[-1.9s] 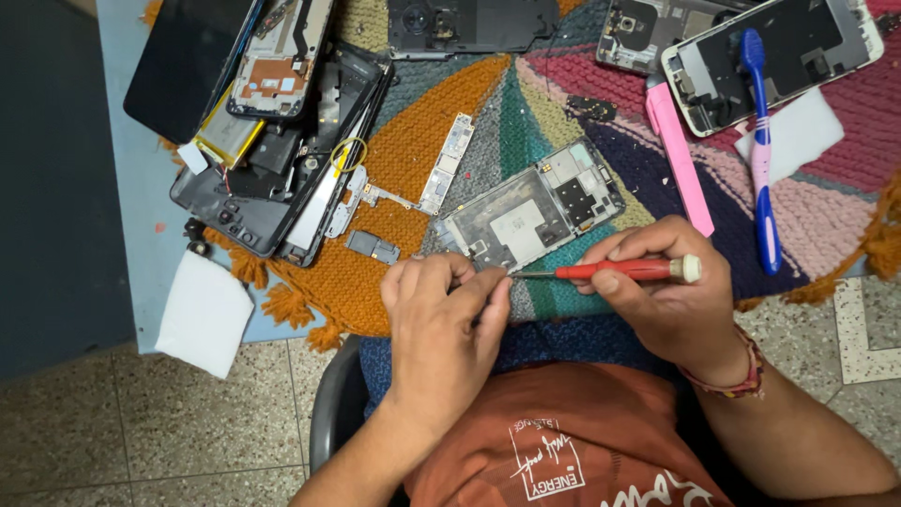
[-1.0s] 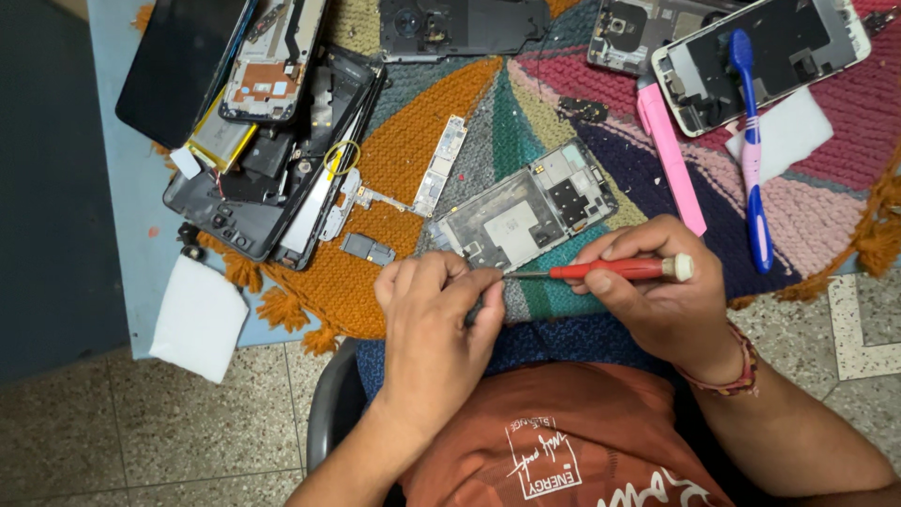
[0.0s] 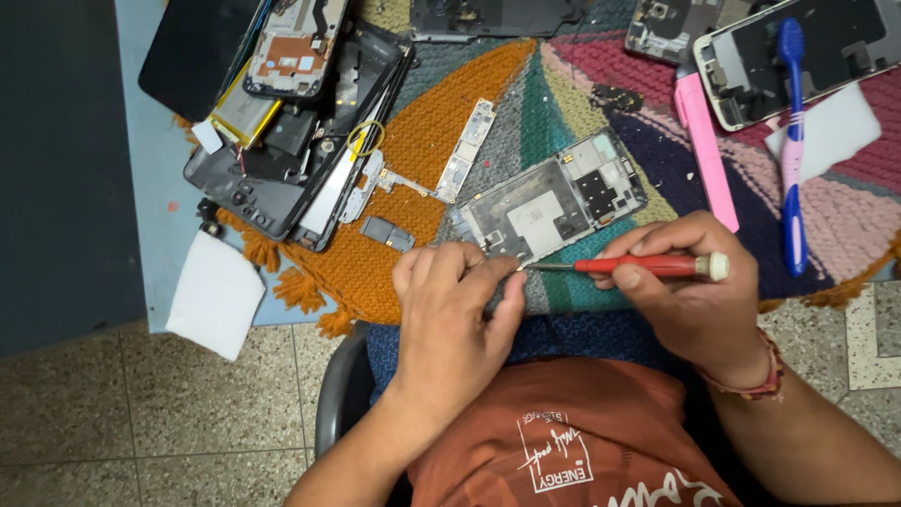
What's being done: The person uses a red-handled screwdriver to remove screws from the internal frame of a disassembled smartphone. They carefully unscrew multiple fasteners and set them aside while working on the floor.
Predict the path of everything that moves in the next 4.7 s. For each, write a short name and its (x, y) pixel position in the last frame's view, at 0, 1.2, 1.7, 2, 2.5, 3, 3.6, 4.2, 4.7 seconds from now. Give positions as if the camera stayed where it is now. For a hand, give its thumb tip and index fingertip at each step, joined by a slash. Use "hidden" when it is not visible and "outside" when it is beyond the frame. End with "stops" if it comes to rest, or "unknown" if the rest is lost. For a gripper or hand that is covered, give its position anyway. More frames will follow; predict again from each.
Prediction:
red-handled screwdriver: (639, 265) (642, 261) (655, 266) (650, 272) (640, 273) (624, 276) (626, 277) (673, 269) (666, 271)
left hand: (521, 285)/(514, 265) (523, 288)/(513, 262) (502, 293)/(506, 263) (498, 292)/(507, 260) (494, 282)/(499, 249) (505, 288)/(511, 261) (513, 286)/(512, 257) (533, 312)/(525, 286) (536, 309)/(526, 275)
right hand: (622, 265)/(646, 249) (629, 263)/(650, 248) (637, 265)/(661, 251) (628, 271)/(653, 257) (616, 273)/(642, 258) (605, 281)/(627, 266) (606, 283)/(629, 267) (658, 266)/(683, 248) (654, 267)/(675, 249)

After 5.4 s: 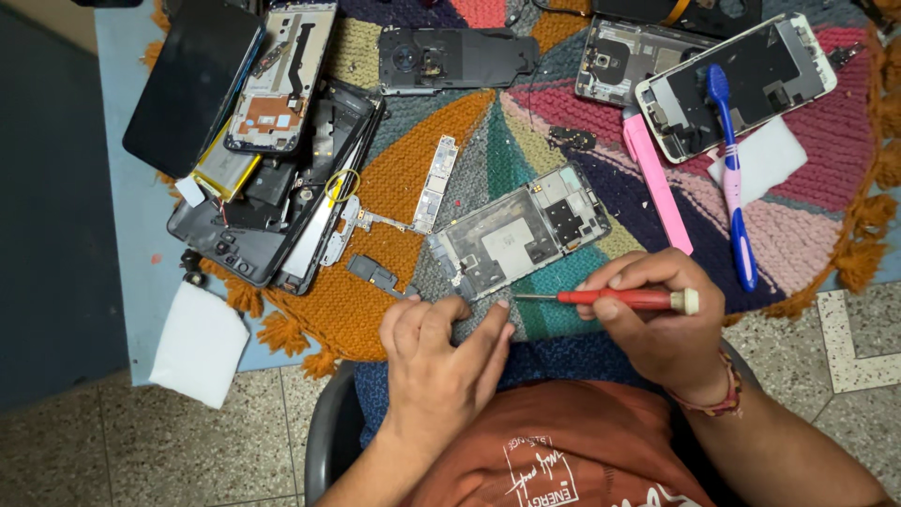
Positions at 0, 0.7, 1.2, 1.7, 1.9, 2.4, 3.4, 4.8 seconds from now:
red-handled screwdriver: (617, 299) (615, 300) (613, 300) (614, 299) (607, 299) (600, 299) (593, 302) (591, 289)
left hand: (506, 332)/(502, 307) (507, 335)/(505, 312) (506, 336)/(498, 321) (507, 340)/(498, 329) (506, 341)/(498, 330) (473, 310)/(465, 296) (477, 311)/(472, 290) outside
right hand: (603, 298)/(623, 283) (602, 299)/(623, 284) (598, 299)/(618, 284) (593, 299)/(613, 283) (587, 301)/(608, 285) (579, 300)/(600, 286) (575, 307)/(592, 292) (574, 293)/(586, 275)

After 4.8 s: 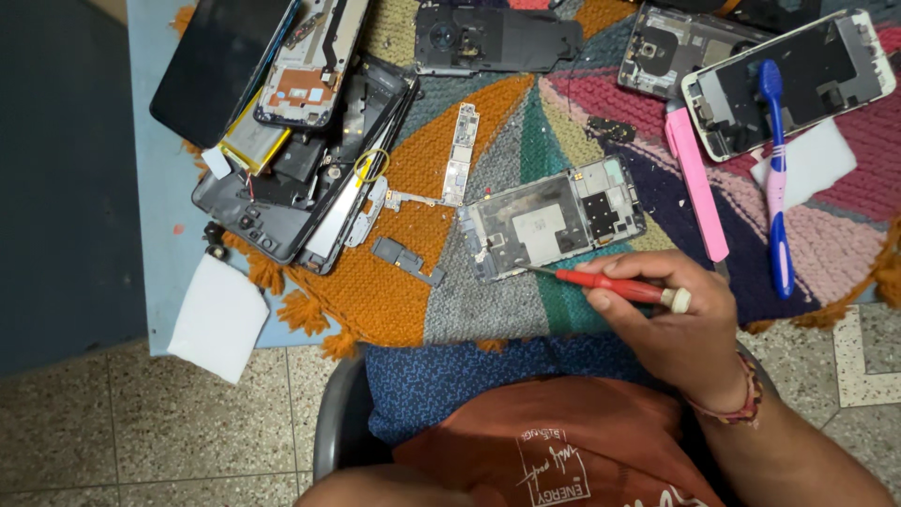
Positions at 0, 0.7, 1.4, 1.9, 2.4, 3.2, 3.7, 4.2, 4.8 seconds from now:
red-handled screwdriver: (614, 286) (622, 283) (634, 289) (648, 287) (643, 289) (642, 288) (646, 287) (648, 301) (637, 306)
left hand: outside (505, 308)/(503, 272) (509, 297)/(500, 271) (547, 342)/(527, 292) (537, 344)/(531, 308) (526, 333)/(526, 314) (502, 308)/(501, 294) (510, 306)/(496, 279) (511, 307)/(497, 284)
right hand: (596, 288)/(610, 271) (608, 289)/(623, 268) (621, 293)/(638, 271) (641, 291)/(654, 271) (634, 292)/(650, 273) (631, 291)/(649, 274) (635, 287)/(650, 270) (642, 306)/(654, 282) (632, 313)/(645, 286)

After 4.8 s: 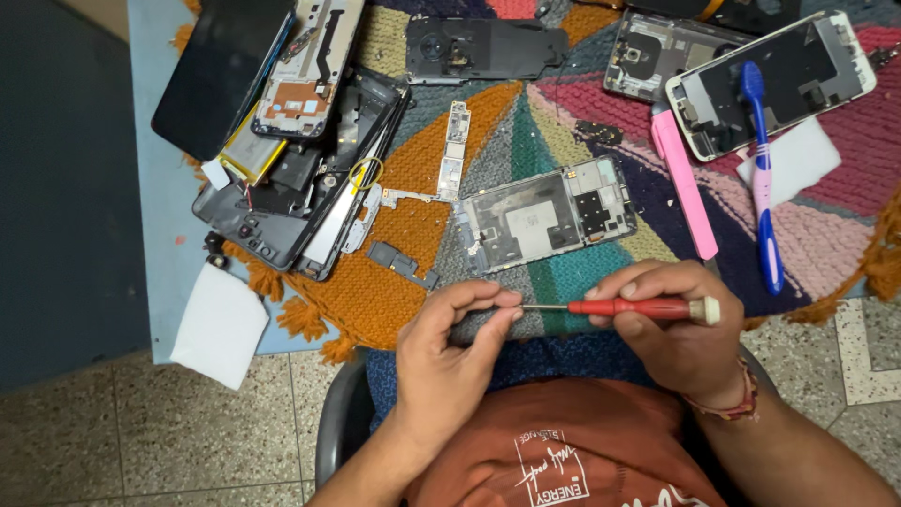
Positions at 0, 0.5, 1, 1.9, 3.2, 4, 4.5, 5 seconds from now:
red-handled screwdriver: (631, 307) (630, 307) (629, 300) (604, 266) (568, 270) hidden hidden hidden
left hand: (508, 310)/(493, 288) (509, 311)/(494, 289) (523, 319)/(498, 280) (502, 299)/(493, 271) stops
right hand: (626, 313)/(637, 287) (623, 312)/(632, 288) (619, 306)/(630, 284) (584, 271)/(600, 253) (564, 299)/(543, 267) (529, 305)/(518, 279) (521, 295)/(520, 269) (541, 304)/(530, 288)

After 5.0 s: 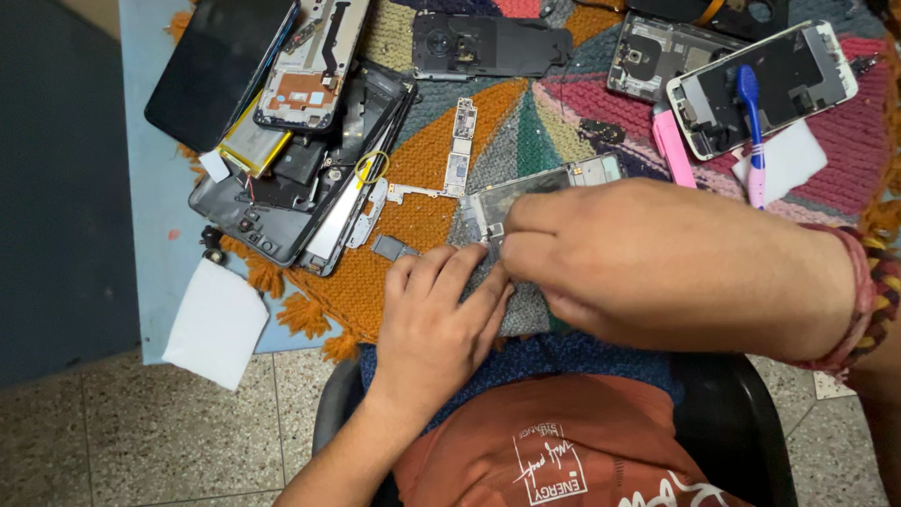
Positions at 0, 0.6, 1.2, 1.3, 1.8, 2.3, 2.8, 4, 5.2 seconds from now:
left hand: (505, 294)/(502, 266) (518, 285)/(501, 272) (524, 282)/(500, 263) (521, 283)/(500, 264) (519, 285)/(498, 260) (510, 290)/(498, 272) (512, 298)/(503, 274) (520, 299)/(517, 270) (523, 300)/(516, 267)
right hand: (561, 293)/(552, 276) (557, 307)/(546, 293) (559, 309)/(543, 295) (558, 309)/(539, 292) (523, 289)/(535, 256) (546, 297)/(536, 273) (567, 296)/(537, 276) (545, 295)/(522, 269) (535, 275)/(550, 245)

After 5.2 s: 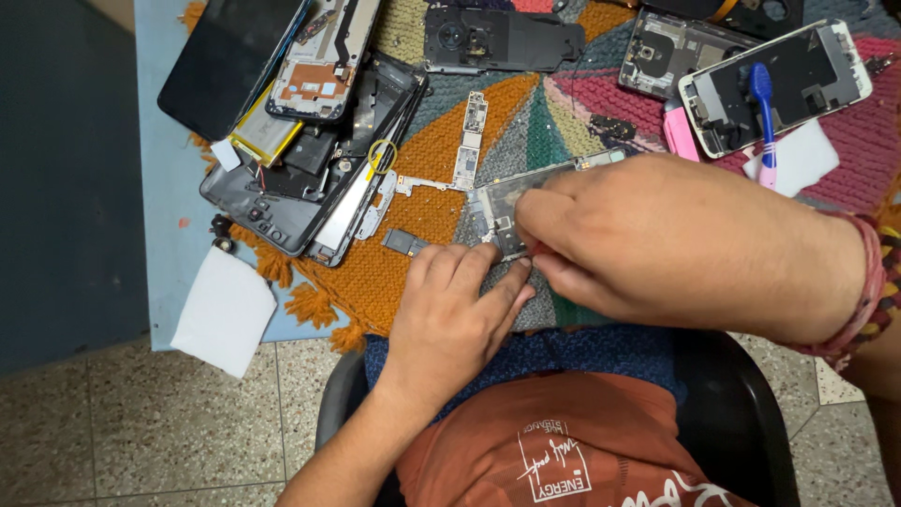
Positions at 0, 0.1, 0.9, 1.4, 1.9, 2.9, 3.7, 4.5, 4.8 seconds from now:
left hand: (530, 294)/(524, 261) (527, 295)/(522, 264) (527, 297)/(516, 279) (527, 297)/(518, 273) (526, 295)/(519, 269) (525, 295)/(518, 270) (524, 299)/(516, 277) (524, 296)/(519, 273) (524, 296)/(520, 266)
right hand: (545, 268)/(560, 238) (545, 273)/(563, 243) (534, 287)/(561, 247) (535, 284)/(566, 248) (541, 279)/(568, 252) (536, 282)/(554, 253) (558, 295)/(551, 272) (542, 290)/(558, 254) (552, 281)/(567, 252)

